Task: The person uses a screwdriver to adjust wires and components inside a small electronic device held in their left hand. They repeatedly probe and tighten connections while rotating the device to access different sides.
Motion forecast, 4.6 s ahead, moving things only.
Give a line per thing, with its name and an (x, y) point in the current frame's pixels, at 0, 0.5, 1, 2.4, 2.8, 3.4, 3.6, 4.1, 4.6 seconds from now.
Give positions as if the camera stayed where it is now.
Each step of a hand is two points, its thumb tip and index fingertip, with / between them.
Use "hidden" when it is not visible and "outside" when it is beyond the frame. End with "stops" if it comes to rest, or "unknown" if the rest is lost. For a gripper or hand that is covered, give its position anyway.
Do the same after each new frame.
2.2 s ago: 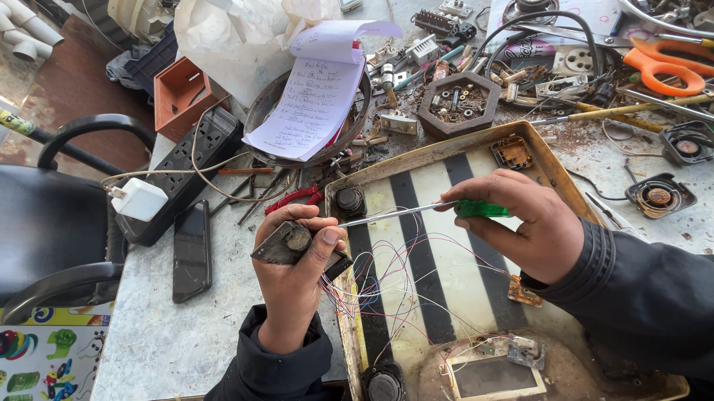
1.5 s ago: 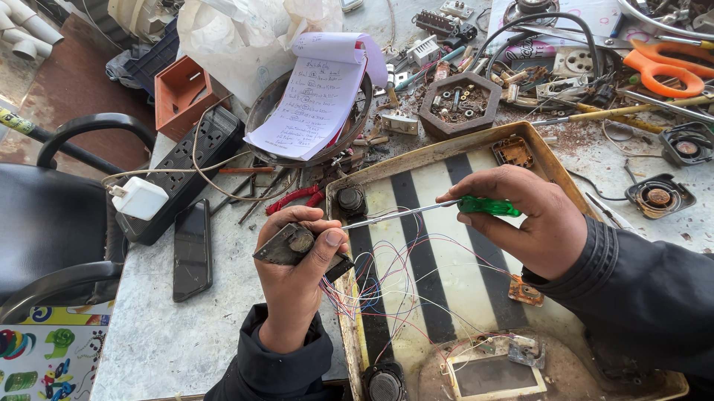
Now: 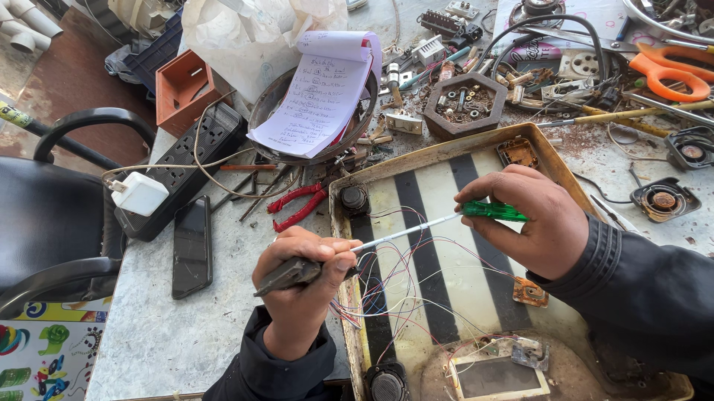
green-handled screwdriver: (448, 217) (447, 217) (447, 221) (467, 227) (473, 216) (454, 219) (450, 219) (451, 225) (453, 226)
dark metal load cell with thin wires: (299, 274) (297, 268) (301, 265) hidden (356, 222) (348, 224) (344, 224) (355, 225) (361, 232)
left hand: (346, 257)/(325, 252) (342, 252)/(323, 248) (346, 250)/(328, 245) (377, 209)/(373, 202) (356, 202)/(352, 201) (379, 210)/(378, 207) (376, 214)/(378, 207) (380, 217)/(380, 193) (310, 210)/(384, 193)
right hand: (470, 224)/(464, 198) (470, 227)/(462, 204) (471, 230)/(461, 209) (482, 249)/(484, 233) (486, 237)/(486, 216) (466, 235)/(461, 211) (465, 235)/(460, 213) (466, 242)/(450, 218) (473, 245)/(446, 219)

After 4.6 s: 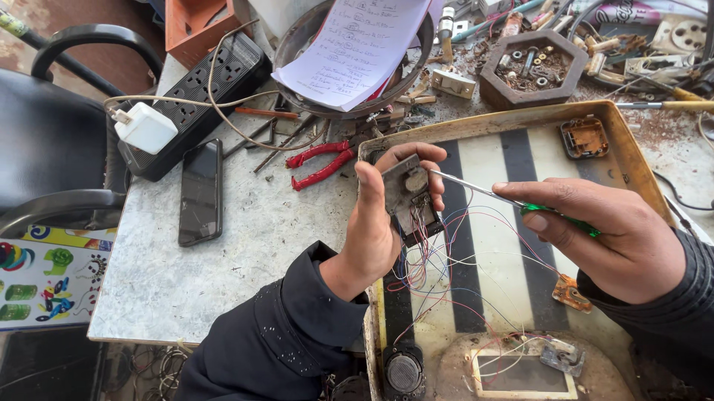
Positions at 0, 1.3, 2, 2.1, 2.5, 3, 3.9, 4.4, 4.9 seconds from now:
green-handled screwdriver: (511, 200) (503, 212) (506, 210) (501, 207) (514, 197) (501, 207) (505, 213) (512, 210) (511, 213)
dark metal load cell with thin wires: (409, 197) (426, 201) (435, 197) (435, 197) (435, 199) (433, 198) (432, 208) (430, 203) (429, 210)
left hand: (357, 167)/(437, 155) (430, 229)/(445, 153) (440, 227)/(446, 151) (438, 224)/(443, 151) (439, 225)/(442, 153) (436, 224)/(443, 156) (421, 222)/(440, 161) (427, 220)/(444, 161) (396, 198)/(443, 166)
right hand: (531, 224)/(503, 192) (524, 235)/(494, 202) (530, 241)/(514, 194) (537, 246)/(514, 197) (549, 229)/(516, 181) (544, 244)/(515, 191) (526, 243)/(510, 192) (548, 251)/(519, 202) (541, 245)/(522, 199)

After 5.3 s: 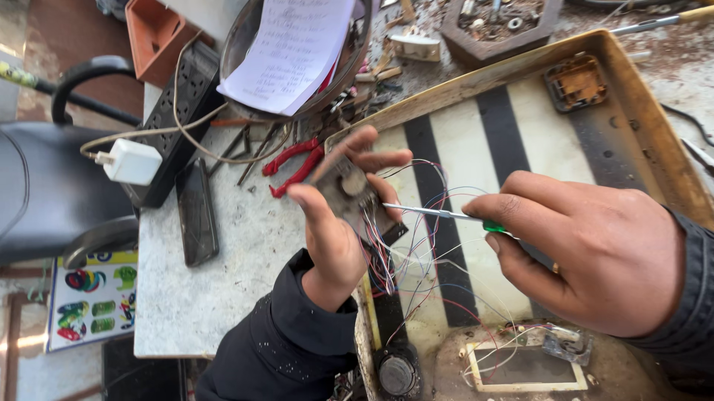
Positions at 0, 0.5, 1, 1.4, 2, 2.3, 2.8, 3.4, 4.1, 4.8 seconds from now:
green-handled screwdriver: (469, 218) (472, 225) (473, 204) (486, 195) (468, 241) (464, 233) (464, 235) (463, 233) (458, 224) (505, 161)
dark metal load cell with thin wires: (357, 195) (341, 184) (353, 193) (349, 190) (346, 196) (358, 202) (364, 203) (373, 200) (366, 190) (301, 177)
left hand: (288, 194)/(373, 135) (265, 177)/(353, 128) (290, 180)/(369, 132) (277, 165)/(359, 132) (281, 194)/(374, 134) (297, 200)/(387, 144) (314, 200)/(392, 150) (342, 201)/(393, 156) (331, 198)/(385, 150) (334, 156)/(304, 133)
right hand: (499, 245)/(475, 206) (495, 247)/(475, 217) (496, 231)/(477, 187) (506, 222)/(493, 190) (500, 262)/(465, 226) (499, 256)/(466, 219) (494, 256)/(465, 220) (502, 258)/(461, 221) (489, 250)/(458, 218) (519, 184)/(515, 162)

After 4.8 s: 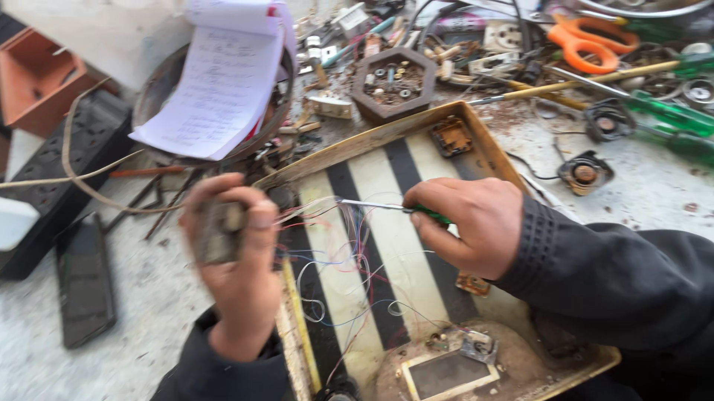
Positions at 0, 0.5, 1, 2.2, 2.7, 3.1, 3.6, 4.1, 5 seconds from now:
green-handled screwdriver: (404, 208) (390, 223) (386, 233) (396, 245) (397, 241) (406, 230) (456, 134) hidden hidden
dark metal load cell with thin wires: (223, 231) (264, 236) (265, 243) (274, 234) (192, 220) (270, 232) (334, 250) (377, 253) (399, 325)
left hand: (258, 209)/(227, 188) (306, 226)/(284, 183) (297, 226)/(277, 202) (312, 242)/(302, 202) (215, 205)/(199, 172) (317, 235)/(308, 200) (368, 267)/(370, 239) (399, 279)/(410, 241) (417, 361)/(409, 307)
right hand: (417, 225)/(411, 209) (404, 239)/(393, 218) (408, 252)/(393, 232) (410, 266)/(391, 242) (415, 263)/(402, 236) (420, 253)/(403, 222) (450, 153)/(443, 136) (499, 95)/(504, 82) (287, 134)/(254, 122)

